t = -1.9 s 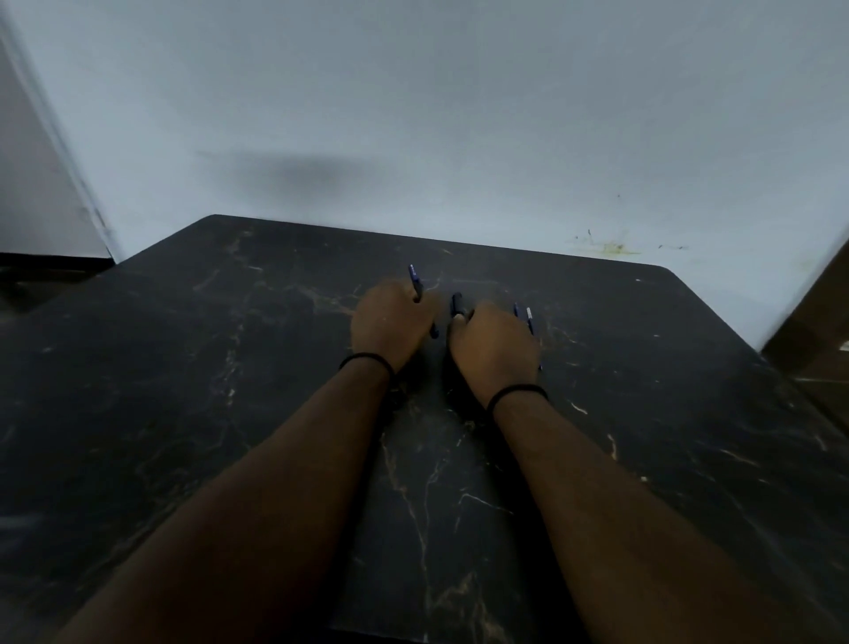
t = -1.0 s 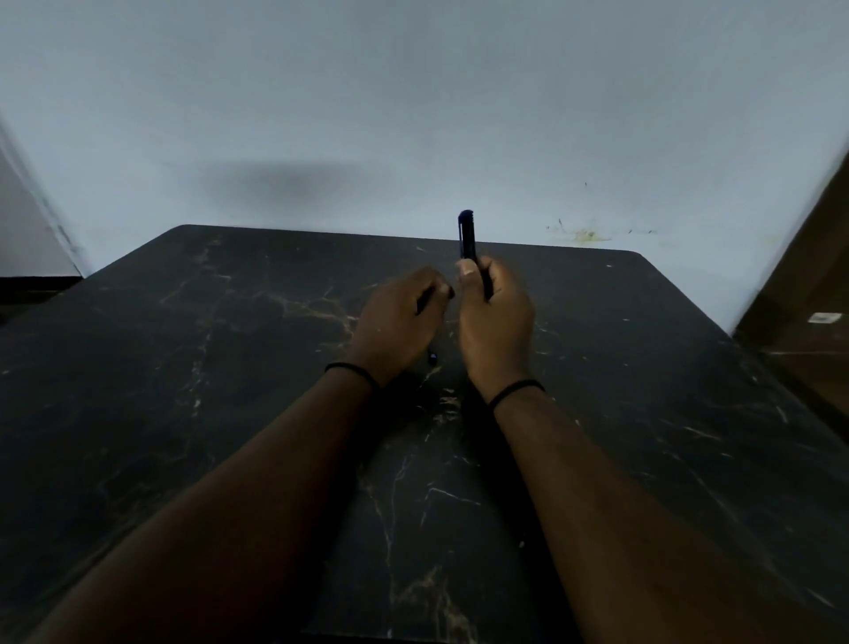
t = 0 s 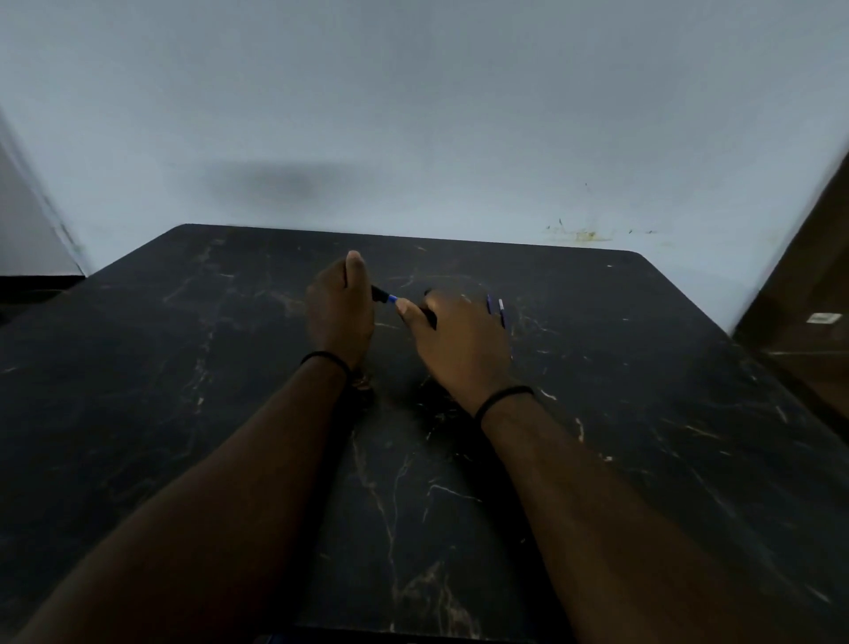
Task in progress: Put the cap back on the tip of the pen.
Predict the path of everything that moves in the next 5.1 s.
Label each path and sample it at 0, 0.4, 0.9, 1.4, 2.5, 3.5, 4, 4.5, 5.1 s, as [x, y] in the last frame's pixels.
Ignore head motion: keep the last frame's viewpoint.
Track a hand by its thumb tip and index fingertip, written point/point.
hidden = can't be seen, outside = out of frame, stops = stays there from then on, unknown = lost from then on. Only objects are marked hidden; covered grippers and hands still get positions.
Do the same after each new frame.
black pen barrel: [424, 315] [445, 301] [442, 297] [426, 307] [419, 302] [426, 304] [432, 312] [438, 312] [443, 305]
dark pen cap: [375, 292] [370, 311] [362, 335] stops
black pen grip with blue tip: [397, 301] [420, 276] [417, 265] [403, 269] [396, 269] [400, 273] [395, 273] [382, 268] [391, 312]
blue ink refill: hidden hidden hidden hidden hidden hidden [412, 293] [405, 293] [429, 280]
left hand: [350, 254]/[365, 291] [352, 299]/[335, 313] [382, 249]/[397, 263] [403, 274]/[425, 272] [403, 266]/[393, 288] [407, 268]/[394, 291] [404, 267]/[386, 289] [389, 258]/[384, 281] [392, 275]/[380, 317]
right hand: [403, 297]/[425, 331] [437, 288]/[434, 289] [437, 290]/[422, 300] [421, 291]/[400, 315] [419, 291]/[406, 306] [412, 299]/[415, 308] [412, 309]/[418, 308] [417, 298]/[414, 314] [431, 288]/[435, 297]

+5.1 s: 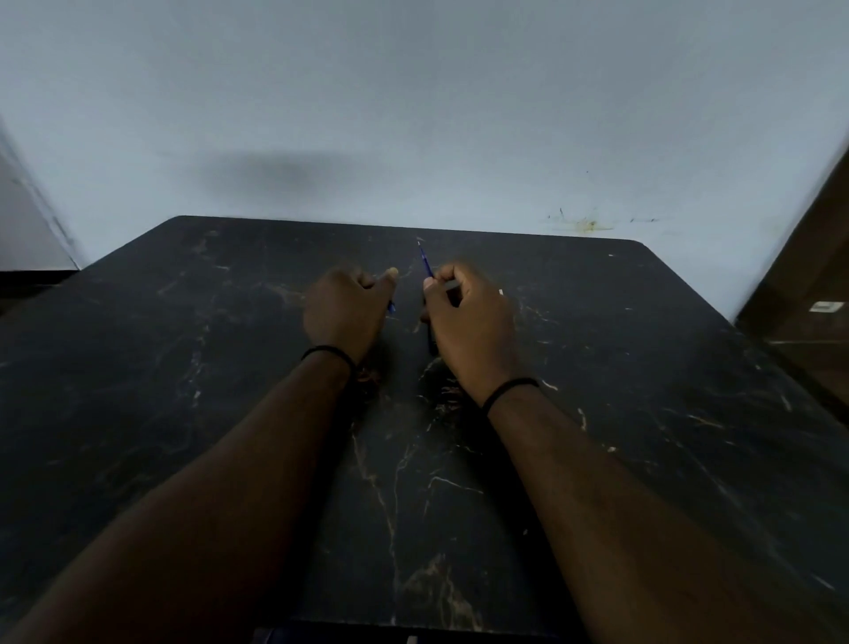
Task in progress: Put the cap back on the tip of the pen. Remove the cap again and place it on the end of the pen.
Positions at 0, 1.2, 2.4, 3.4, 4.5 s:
black pen barrel: [443, 295] [453, 280] [422, 266] stops
black pen grip with blue tip: [390, 303] hidden [424, 328] stops
blue ink refill: [428, 270] [480, 234] [537, 262] [508, 315] hidden
blue ink refill: [484, 302] [484, 302] [484, 302] [484, 302] [473, 224]
left hand: [390, 265]/[378, 308] [465, 304]/[467, 291] [428, 280]/[414, 294] [428, 282]/[420, 293] [422, 280]/[412, 284]
right hand: [430, 277]/[434, 287] [471, 243]/[481, 243] [521, 276]/[539, 272] [523, 287]/[522, 302] [473, 261]/[485, 265]

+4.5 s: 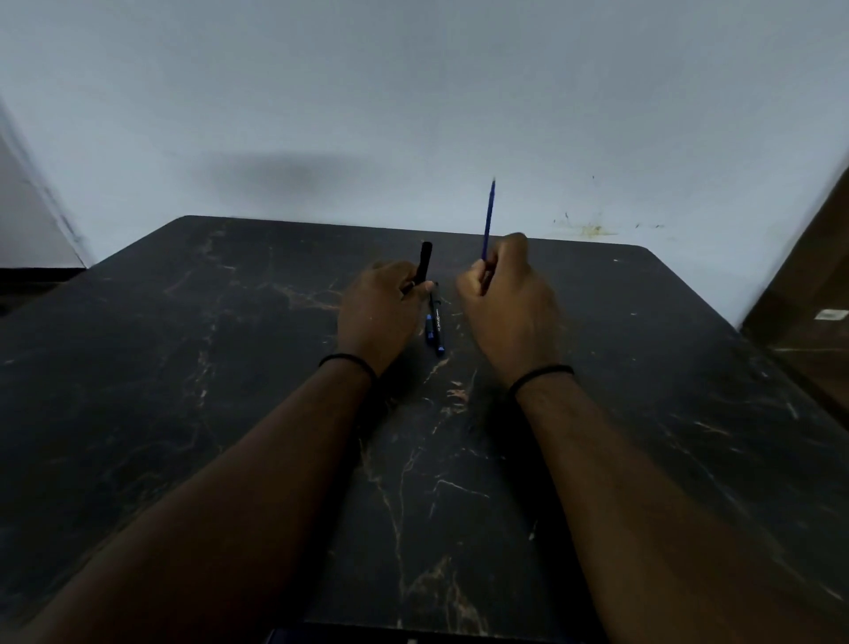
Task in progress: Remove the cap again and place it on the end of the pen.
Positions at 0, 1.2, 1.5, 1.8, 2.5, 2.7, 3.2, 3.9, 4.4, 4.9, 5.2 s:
black pen barrel: [423, 266] [442, 265] [472, 265] [472, 275] [463, 280] [464, 280] [451, 308] [451, 302] stops
dark pen cap: [344, 322] [344, 322] [350, 316] [357, 310] [372, 297] [376, 293] [372, 264] [400, 272] [411, 275] stops
blue ink refill: [487, 228] [452, 235] [489, 229] [477, 236] [467, 240] [455, 244] [412, 292] [422, 289] hidden hidden hidden
left hand: [429, 282]/[418, 287] [437, 277]/[433, 282] [426, 270]/[415, 281] [358, 277]/[341, 298] [355, 298]/[337, 304] [359, 257]/[364, 300] [344, 242]/[374, 269] [375, 253]/[403, 276] [393, 253]/[405, 275] [408, 262]/[413, 278] [409, 263]/[413, 278]
right hand: [480, 264]/[492, 268] [448, 259]/[454, 252] [476, 249]/[477, 253] [469, 258]/[475, 262] [460, 264]/[468, 272] [455, 266]/[461, 273] [431, 299]/[432, 309] [434, 295]/[431, 295] [433, 298]/[440, 294] [433, 297]/[439, 305] [437, 291]/[440, 302]

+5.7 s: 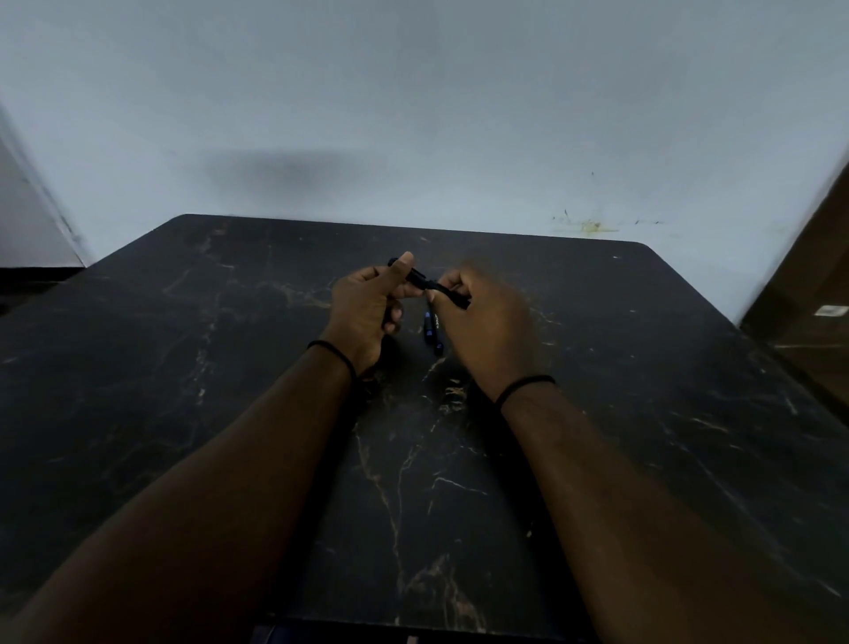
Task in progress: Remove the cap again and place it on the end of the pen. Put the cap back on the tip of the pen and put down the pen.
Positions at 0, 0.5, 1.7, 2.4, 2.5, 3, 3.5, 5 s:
black pen barrel: [451, 295] [451, 302] [484, 278] [488, 276] [488, 275] [498, 280] [451, 296] [445, 298]
dark pen cap: [410, 274] [389, 263] hidden hidden hidden hidden [392, 322] [392, 322]
black pen grip with blue tip: [428, 328] [428, 328] [428, 328] [420, 329] [420, 330] [404, 290] [387, 247] [395, 249]
blue ink refill: hidden [419, 286] [452, 221] [460, 215] [462, 214] [486, 246] [426, 274] [420, 278]
left hand: [410, 259]/[411, 279] [383, 246]/[386, 269] [371, 293]/[334, 293] [415, 307]/[399, 323] [423, 306]/[398, 324] [419, 306]/[391, 321] [379, 248]/[391, 266] [403, 250]/[411, 265]
right hand: [434, 292]/[442, 289] [438, 292]/[439, 304] [474, 267]/[466, 271] [482, 265]/[474, 262] [480, 264]/[474, 263] [480, 261]/[484, 258] [434, 283]/[436, 300] [423, 292]/[430, 291]

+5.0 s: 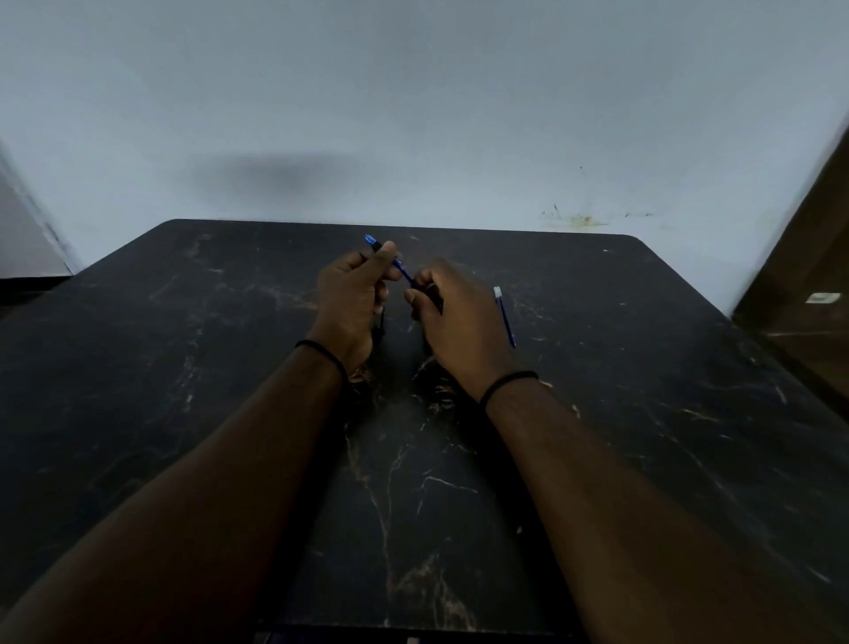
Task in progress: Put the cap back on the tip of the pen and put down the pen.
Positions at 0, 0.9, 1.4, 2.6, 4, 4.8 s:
black pen grip with blue tip: [379, 248] [400, 261] [399, 262] [389, 255] [385, 258] [381, 256]
left hand: [389, 249]/[398, 263] [411, 258]/[408, 284] [409, 259]/[405, 284] [386, 254]/[393, 264] [382, 256]/[391, 264] [380, 257]/[389, 262]

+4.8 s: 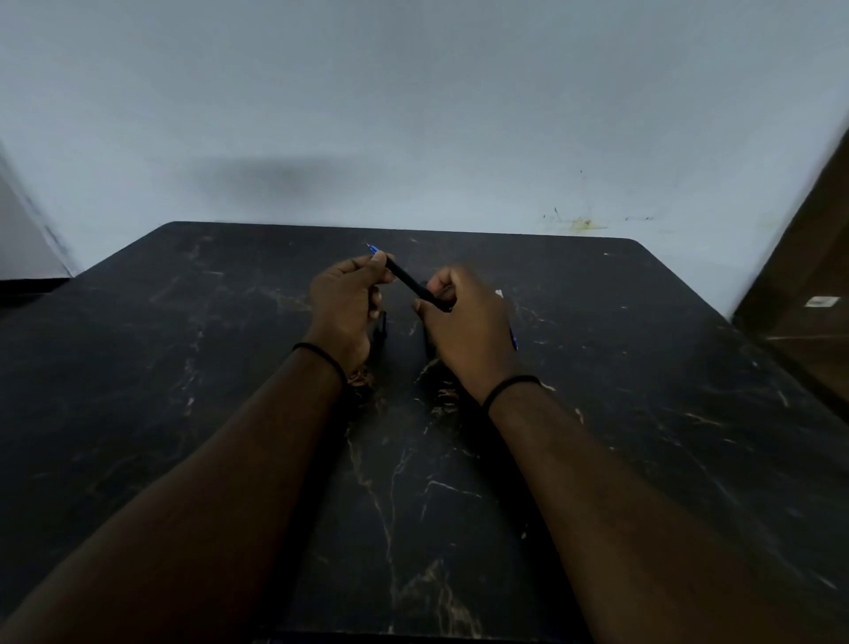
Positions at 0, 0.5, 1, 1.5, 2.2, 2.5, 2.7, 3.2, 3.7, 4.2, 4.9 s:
black pen barrel: [424, 291] [425, 291] [426, 293] [431, 277] [428, 285] [406, 306] [405, 309] [413, 302] [415, 302] [424, 290] [429, 326]
dark pen cap: [382, 325] [382, 325] [382, 325] [382, 325] [358, 276] [334, 269] [335, 272] [375, 275] [380, 280] [409, 258] [424, 295]
black pen grip with blue tip: [383, 259] [384, 260] [383, 262] [397, 245] [392, 255] [370, 285] [369, 291] hidden hidden hidden hidden
left hand: [382, 260]/[391, 265] [393, 257]/[395, 272] [391, 262]/[402, 274] [375, 241]/[384, 282] [347, 270]/[360, 267] [325, 270]/[336, 258] [325, 273]/[335, 261] [360, 273]/[365, 255] [361, 271]/[371, 262] [370, 267]/[386, 274] [399, 287]/[401, 290]
right hand: [417, 301]/[430, 292] [420, 295]/[428, 297] [426, 293]/[429, 309] [435, 281]/[433, 299] [429, 289]/[434, 304] [409, 307]/[414, 319] [406, 310]/[414, 322] [414, 302]/[419, 317] [414, 299]/[414, 314] [427, 298]/[438, 316] [437, 304]/[453, 323]

